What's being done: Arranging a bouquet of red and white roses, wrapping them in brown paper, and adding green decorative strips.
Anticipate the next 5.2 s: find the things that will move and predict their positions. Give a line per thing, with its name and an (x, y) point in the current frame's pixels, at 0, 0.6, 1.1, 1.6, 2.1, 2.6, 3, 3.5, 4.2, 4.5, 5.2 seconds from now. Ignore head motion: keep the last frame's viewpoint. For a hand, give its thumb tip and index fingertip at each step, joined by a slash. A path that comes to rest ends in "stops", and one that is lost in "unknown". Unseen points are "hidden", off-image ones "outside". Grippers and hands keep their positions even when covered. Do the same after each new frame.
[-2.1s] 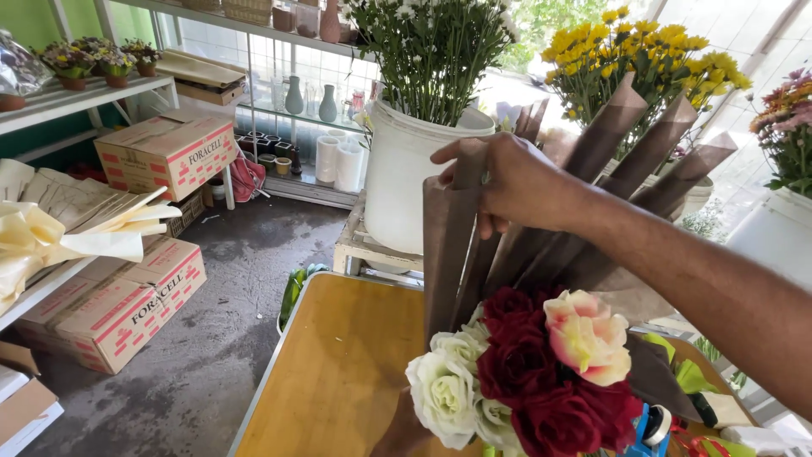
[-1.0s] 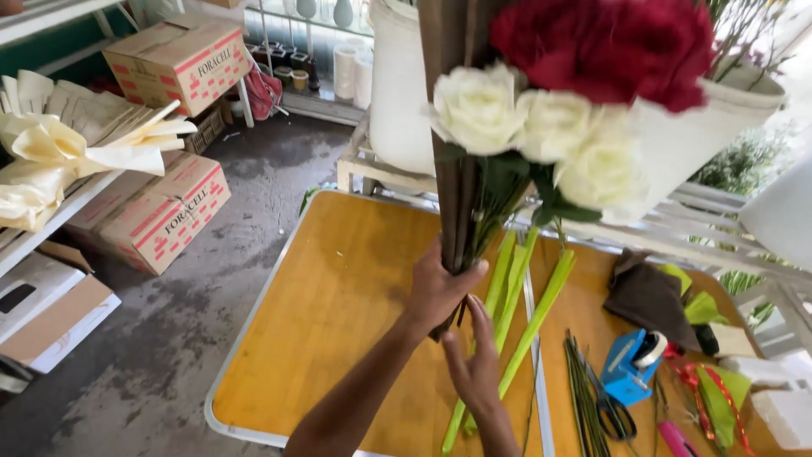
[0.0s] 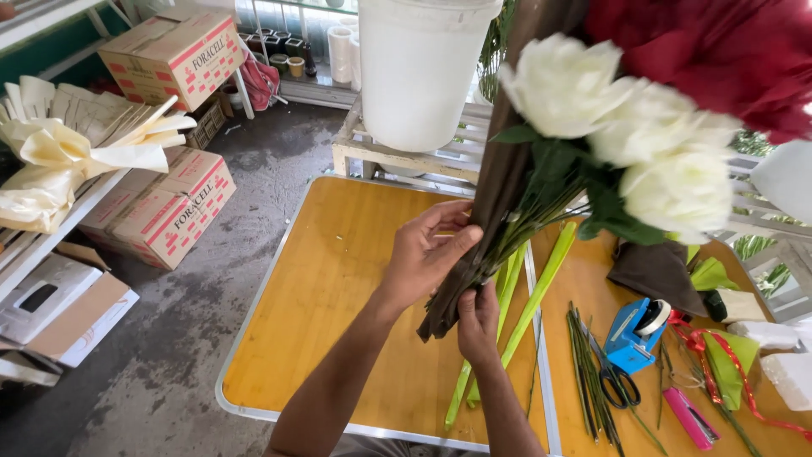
bouquet of red and white roses with brown paper: (603, 114) (530, 199) (499, 207) (481, 213) (441, 212) (448, 189) (493, 177) (507, 188) (507, 198) (487, 179) (494, 163)
rolled lime green paper strip: (495, 311) (495, 311) (495, 311) (495, 311) (495, 311) (495, 311) (495, 311) (495, 311) (495, 311) (495, 311) (482, 329)
left hand: (475, 231)/(468, 202) (439, 266)/(435, 262) (431, 269)/(437, 265) (431, 271)/(432, 265) (414, 274)/(414, 261) (443, 294)/(433, 286) (449, 275)/(439, 261) (456, 278)/(445, 259) (459, 299)/(449, 290) (448, 294)/(435, 285) (452, 288)/(439, 282)
right hand: (472, 293)/(471, 263) (439, 303)/(446, 280) (436, 306)/(443, 283) (433, 312)/(439, 293) (427, 315)/(439, 295) (421, 320)/(432, 284) (408, 304)/(438, 272) (398, 343)/(411, 317) (408, 320)/(426, 298) (470, 379)/(474, 362) (480, 378)/(490, 349)

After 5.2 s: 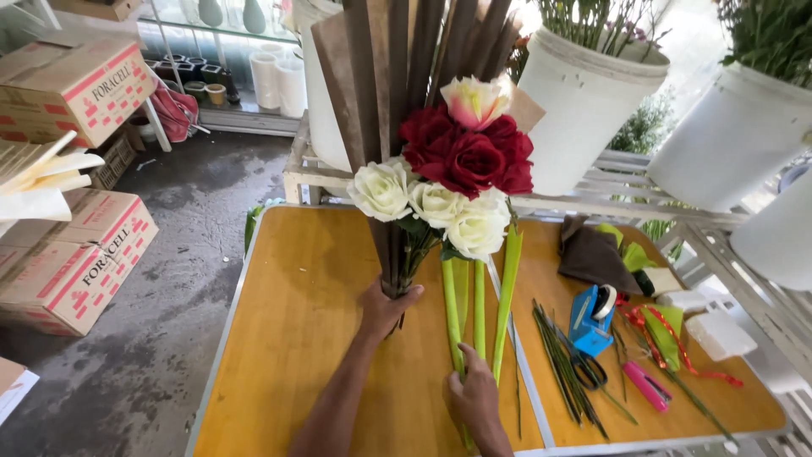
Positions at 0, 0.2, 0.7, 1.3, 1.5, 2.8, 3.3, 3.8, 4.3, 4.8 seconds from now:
bouquet of red and white roses with brown paper: (444, 165) (430, 146) (381, 134) outside outside (351, 171) (367, 159) (378, 96) (392, 58) (416, 37)
rolled lime green paper strip: (454, 324) (453, 315) (457, 310) (440, 322) (445, 310) (447, 332) (464, 318) (520, 244) (490, 255) (468, 239)
left hand: (420, 288)/(406, 285) (417, 284)/(405, 276) (412, 273)/(407, 278) (428, 187)/(414, 177) (434, 192)/(424, 191) (403, 285)/(398, 289) (414, 291)/(407, 300) (427, 263)/(418, 265) (442, 240)/(431, 239) (460, 211)/(443, 190)
right hand: (457, 373)/(460, 344) (461, 375)/(472, 350) (464, 375)/(474, 358) (447, 389)/(448, 376) (449, 384)/(454, 364) (450, 382)/(451, 367) (465, 378)/(488, 347) (495, 373)/(540, 357) (465, 374)/(459, 371) (448, 356)/(461, 337)

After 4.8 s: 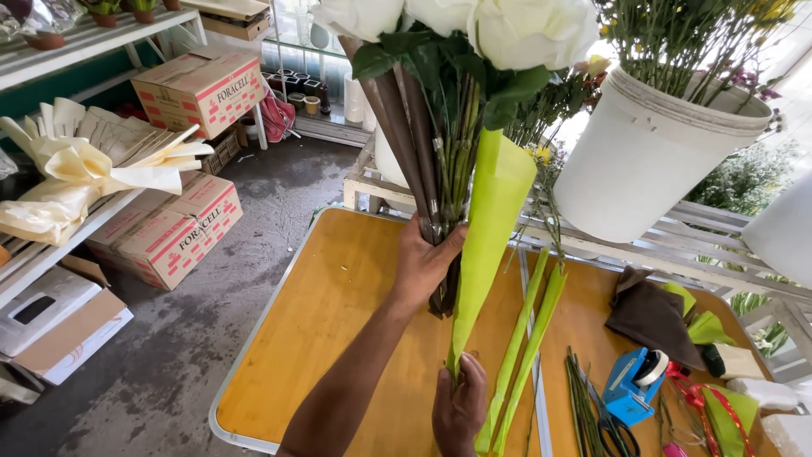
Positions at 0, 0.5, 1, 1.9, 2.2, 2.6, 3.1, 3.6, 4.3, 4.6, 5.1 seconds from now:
bouquet of red and white roses with brown paper: (444, 63) (463, 72) (466, 105) (451, 84) (433, 82) (432, 108) (439, 173) (442, 200) (457, 202) (441, 221) (441, 229)
rolled lime green paper strip: (480, 260) (484, 262) (481, 272) (462, 282) (518, 291) (548, 232) (559, 212) (584, 219) (573, 230) (574, 221) (560, 234)
left hand: (465, 229)/(457, 208) (473, 246)/(460, 220) (473, 245)/(462, 223) (459, 258)/(457, 253) (450, 255)/(451, 260) (455, 288)/(447, 292) (450, 320)/(446, 317) (446, 345)/(443, 338) (440, 360)/(443, 355) (433, 365)/(422, 361) (436, 364)/(429, 362)
right hand: (444, 374)/(461, 359) (441, 367)/(452, 352) (452, 352)/(454, 336) (459, 363)/(476, 341) (486, 366)/(506, 343) (510, 287)/(505, 286) (499, 282)/(497, 261) (496, 285)/(498, 270) (511, 270)/(527, 249) (489, 286)/(503, 272) (468, 299)/(480, 279)

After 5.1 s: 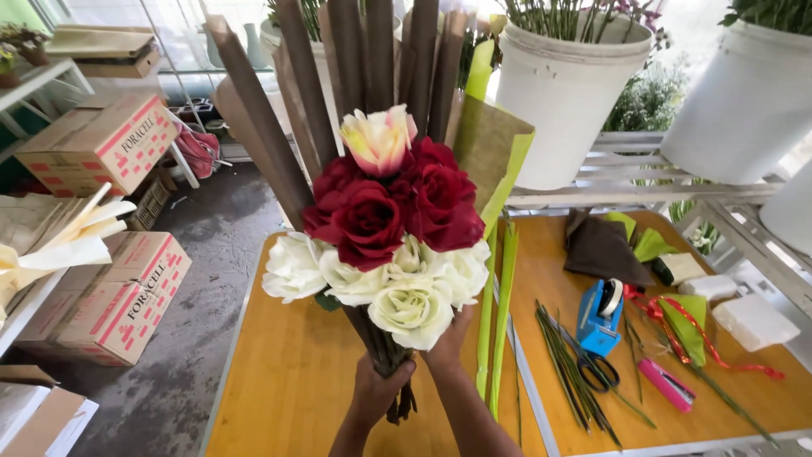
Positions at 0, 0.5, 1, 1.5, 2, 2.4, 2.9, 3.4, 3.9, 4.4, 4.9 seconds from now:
bouquet of red and white roses with brown paper: (381, 228) (387, 229) (387, 223) (386, 226) (388, 227) (412, 240) (397, 226) (402, 224) (387, 206) (393, 205) (405, 222)
rolled lime green paper strip: (492, 203) (486, 190) (500, 189) (506, 204) (504, 205) (522, 200) (512, 194) (511, 193) (497, 192) (503, 188) (518, 194)
left hand: (412, 363)/(405, 363) (411, 356)/(400, 348) (418, 348)/(406, 339) (423, 351)/(408, 344) (427, 351)/(411, 338) (431, 352)/(418, 341) (429, 351)/(419, 335) (431, 348)/(423, 330) (425, 343)/(418, 333) (430, 349)/(422, 332) (435, 349)/(426, 328)
right hand: (423, 291)/(431, 268) (423, 297)/(430, 270) (427, 318)/(439, 291) (418, 325)/(435, 300) (420, 324)/(448, 297) (420, 332)/(448, 309) (423, 326)/(432, 316) (433, 326)/(446, 303) (423, 313)/(443, 287) (432, 313)/(448, 292) (449, 317)/(462, 294)

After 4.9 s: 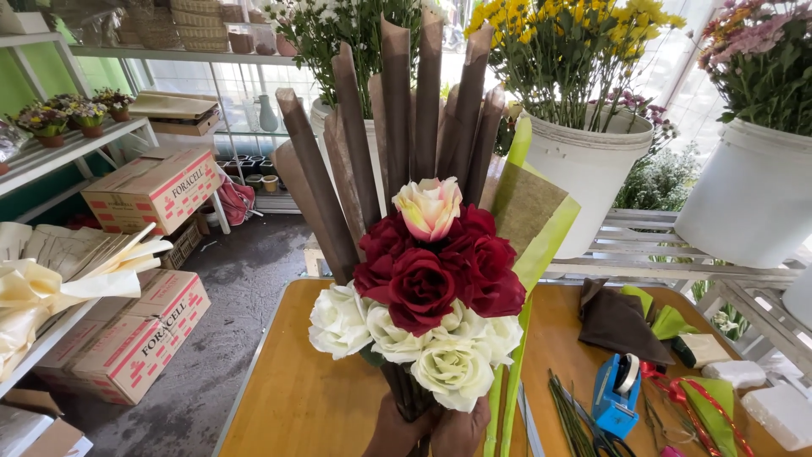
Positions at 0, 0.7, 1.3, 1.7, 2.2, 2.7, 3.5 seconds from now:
bouquet of red and white roses with brown paper: (422, 279) (426, 288) (431, 280) (425, 283) (420, 291) (409, 291) (362, 294)
rolled lime green paper strip: (529, 260) (530, 270) (531, 264) (526, 269) (526, 271) (516, 274) (482, 291)
left hand: (444, 410)/(436, 387) (441, 416)/(433, 400) (440, 414)/(433, 394) (438, 415)/(432, 406) (439, 419)/(430, 423) (437, 422)/(430, 410) (425, 426)/(426, 406)
right hand: (460, 376)/(473, 354) (443, 386)/(469, 379) (436, 379)/(462, 355) (435, 385)/(459, 361) (438, 394)/(462, 369) (464, 387)/(458, 363) (443, 389)/(460, 370)

